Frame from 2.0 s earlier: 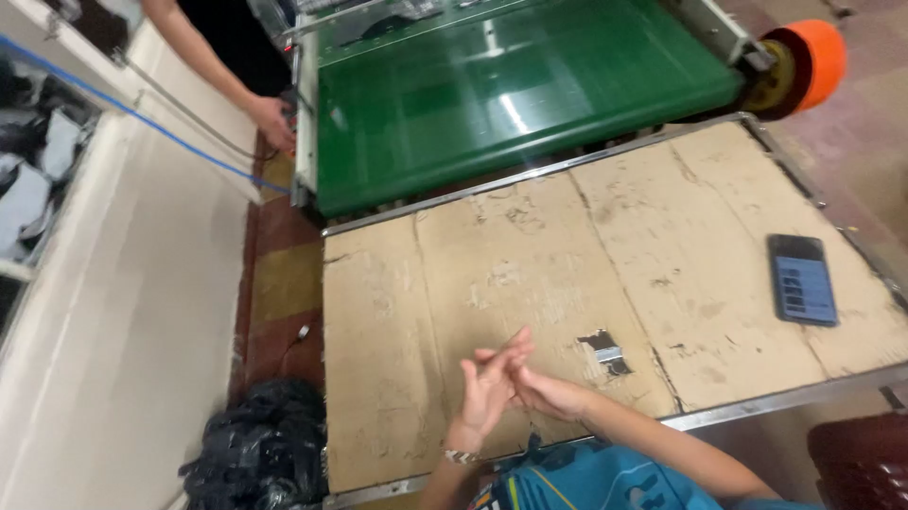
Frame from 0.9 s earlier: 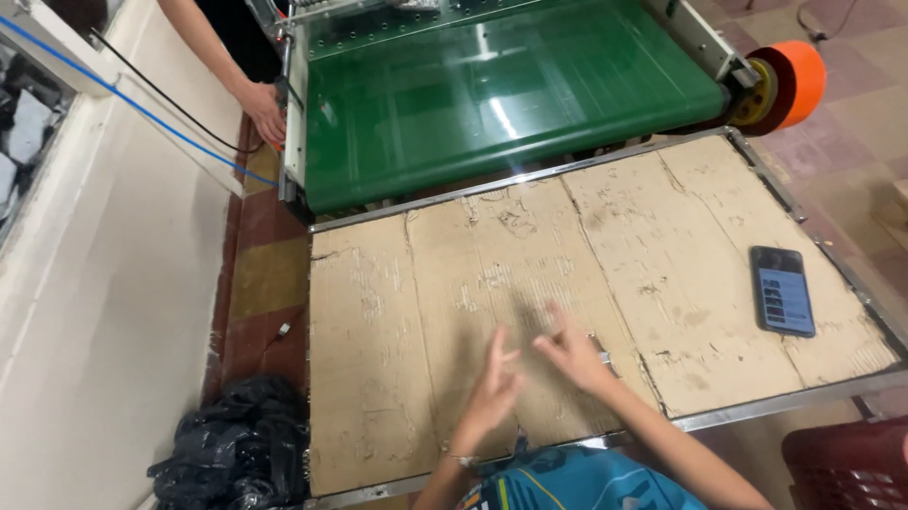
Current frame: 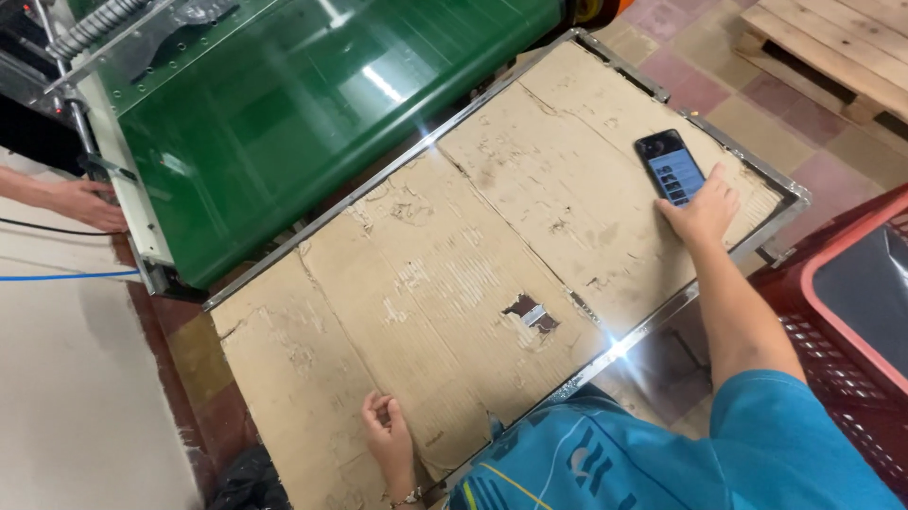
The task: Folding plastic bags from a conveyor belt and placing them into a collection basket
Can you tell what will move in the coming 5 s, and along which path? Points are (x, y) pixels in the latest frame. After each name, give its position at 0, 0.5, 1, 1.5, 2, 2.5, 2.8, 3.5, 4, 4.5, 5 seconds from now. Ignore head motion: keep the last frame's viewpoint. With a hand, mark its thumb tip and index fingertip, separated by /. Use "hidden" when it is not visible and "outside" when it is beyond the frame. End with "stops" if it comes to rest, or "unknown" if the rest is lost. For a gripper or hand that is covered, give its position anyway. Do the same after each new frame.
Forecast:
black plastic bag bundle: hidden hidden hidden hidden hidden hidden hidden (183, 89) (244, 171) (300, 298) (333, 317)
black plastic bag bundle: hidden hidden hidden hidden hidden hidden hidden outside (403, 68) (471, 142) (471, 142)
left hand: (391, 403)/(375, 393) (404, 385)/(375, 370) (416, 377)/(383, 364) (417, 372)/(387, 360) (415, 374)/(384, 360) (415, 375)/(383, 361) (413, 374)/(382, 360) (294, 243)/(320, 239) (284, 233)/(303, 248) (378, 379)/(398, 394) (381, 343)/(382, 322)
right hand: (654, 199)/(721, 165) (570, 245)/(574, 200) (562, 243)/(572, 204) (556, 236)/(576, 201) (555, 237)/(573, 201) (557, 233)/(573, 203) (556, 234)/(572, 204) (481, 136)/(472, 145) (452, 123)/(453, 131) (490, 273)/(468, 311) (474, 348)/(475, 331)

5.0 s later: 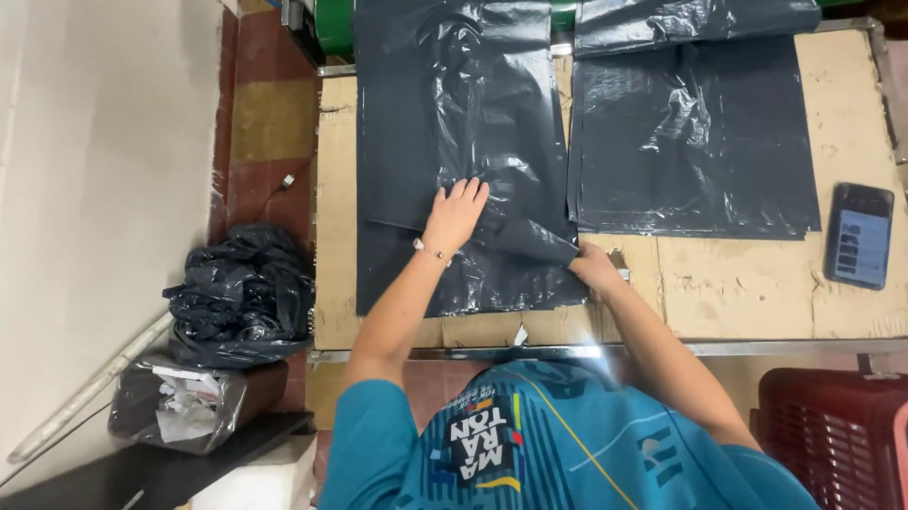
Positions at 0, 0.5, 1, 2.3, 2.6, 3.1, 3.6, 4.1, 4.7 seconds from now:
black plastic bag bundle: (461, 149) (450, 139) (452, 121) (516, 330) (481, 189) (474, 168) (472, 165) (474, 185) (481, 178)
left hand: (472, 203)/(486, 185) (422, 283)/(422, 292) (415, 298)/(409, 275) (330, 485)/(377, 472) (361, 142)/(354, 104) (369, 120)/(338, 107) (424, 298)/(402, 309) (419, 291)/(381, 262) (496, 241)/(477, 203)
right hand: (547, 262)/(554, 250) (542, 252)/(553, 252) (533, 237)/(542, 222) (761, 359)/(750, 334) (609, 92)/(598, 89) (580, 215)/(602, 216) (590, 254)/(603, 250) (582, 266)/(591, 227) (506, 124)/(505, 106)

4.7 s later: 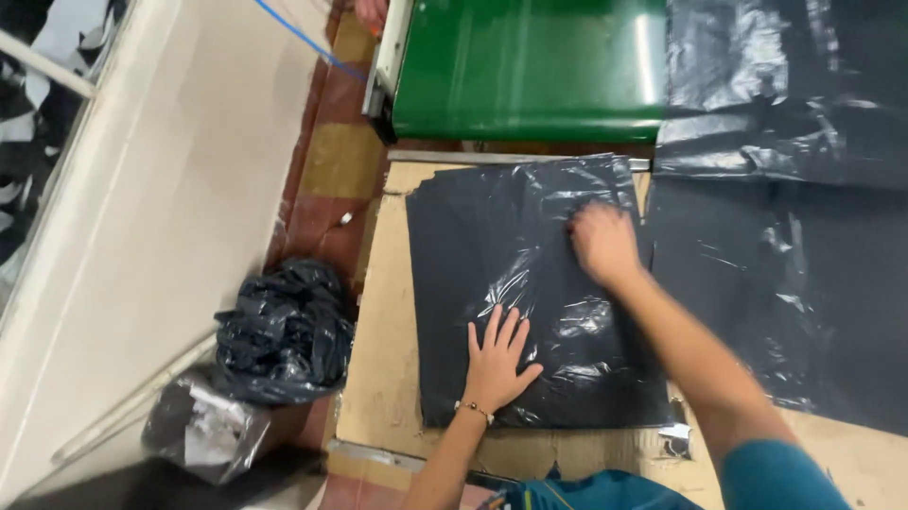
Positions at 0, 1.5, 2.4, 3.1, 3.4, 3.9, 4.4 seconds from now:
black plastic bag bundle: (536, 295) (530, 364) (540, 382) (466, 369) stops
black plastic bag bundle: (787, 191) (787, 191) (787, 191) (821, 224) (847, 231) (892, 361) outside
left hand: (542, 368)/(528, 322) (474, 405)/(445, 351) (473, 366)/(462, 358) (690, 396)/(704, 348) (698, 408)/(702, 340) (652, 450)/(674, 453) outside
right hand: (571, 234)/(572, 216) (594, 330)/(617, 295) (647, 441)/(634, 435) (868, 356)/outside outside outside outside

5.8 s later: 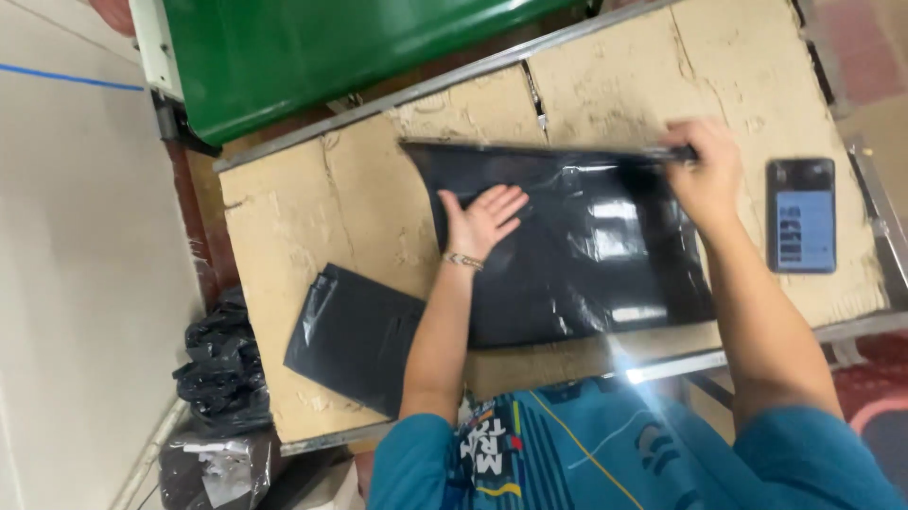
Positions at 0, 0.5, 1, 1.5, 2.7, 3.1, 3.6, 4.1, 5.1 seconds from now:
black plastic bag bundle: (360, 337) (360, 337) (360, 337) (360, 337) (360, 337) (360, 337) (358, 344) (465, 383) (862, 445)
black plastic bag bundle: (567, 244) (567, 278) (588, 293) (649, 286) (335, 367) (296, 394) (326, 376) (514, 477) outside
left hand: (438, 193)/(507, 186) (457, 245)/(437, 236) (551, 374)/(534, 362) (585, 231)/(575, 235) (321, 320)/(297, 314) (321, 344)/(278, 327) (318, 312)/(284, 301) (475, 416)/(476, 402) (875, 490)/(891, 459)
right hand: (675, 165)/(664, 148) (680, 317)/(663, 301) (548, 369)/(548, 330) (673, 333)/(658, 340) (386, 375)/(384, 359) (364, 458)/(334, 438) (370, 457)/(342, 426) (518, 415)/(522, 380) (884, 465)/(881, 460)

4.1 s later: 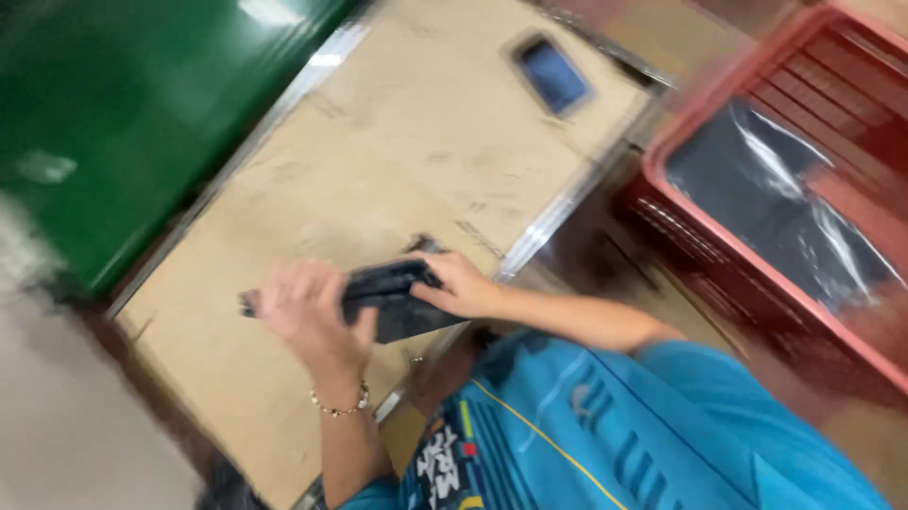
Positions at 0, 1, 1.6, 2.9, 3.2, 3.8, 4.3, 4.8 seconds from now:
black plastic bag bundle: (372, 305) (732, 217) hidden hidden hidden hidden hidden hidden
black plastic bag bundle: (372, 290) (777, 194) (743, 216) hidden hidden hidden hidden hidden
black plastic bag bundle: hidden hidden hidden (166, 260) (277, 374) (257, 291) (272, 284) (265, 287)
left hand: (371, 307)/(351, 281) (716, 221)/(708, 193) (380, 233)/(380, 232) (227, 367)/(240, 353) outside (189, 391)/(180, 409) (268, 411)/(270, 416) (304, 313)/(271, 305)
right hand: (405, 290)/(392, 260) (754, 223)/(755, 224) (722, 157)/(751, 157) (444, 315)/(449, 326) (399, 349)/(380, 315) (341, 231)/(346, 221) (389, 254)/(398, 236) (306, 211)/(289, 186)

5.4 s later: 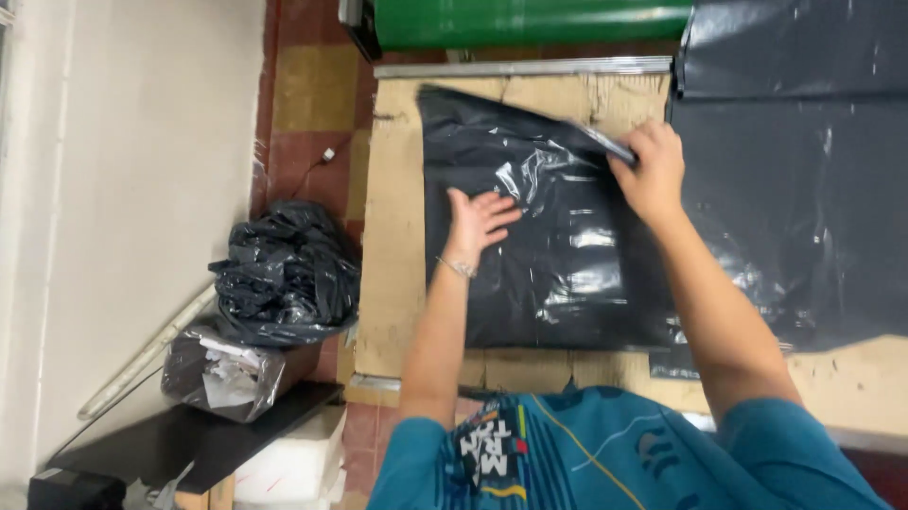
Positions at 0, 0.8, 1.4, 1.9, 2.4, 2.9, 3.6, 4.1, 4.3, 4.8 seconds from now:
black plastic bag bundle: (539, 227) (530, 287) (538, 296) (575, 308) (515, 299) (507, 290) stops
black plastic bag bundle: (787, 149) (787, 149) (787, 149) (787, 149) (787, 149) (796, 204) (872, 314) outside (793, 202) (736, 214)
left hand: (447, 188)/(498, 194) (529, 254)/(523, 220) (490, 386)/(476, 379) (516, 290)/(509, 276) (529, 271)/(528, 243) (662, 287)/(699, 280) (748, 466)/(748, 426) (869, 326)/(843, 310) (747, 72)/(758, 96) (655, 119)/(632, 120)
right hand: (610, 159)/(622, 148) (500, 275)/(520, 228) (494, 379)/(498, 340) (612, 359)/(596, 370) (888, 286)/outside (907, 263)/(907, 263) outside unknown

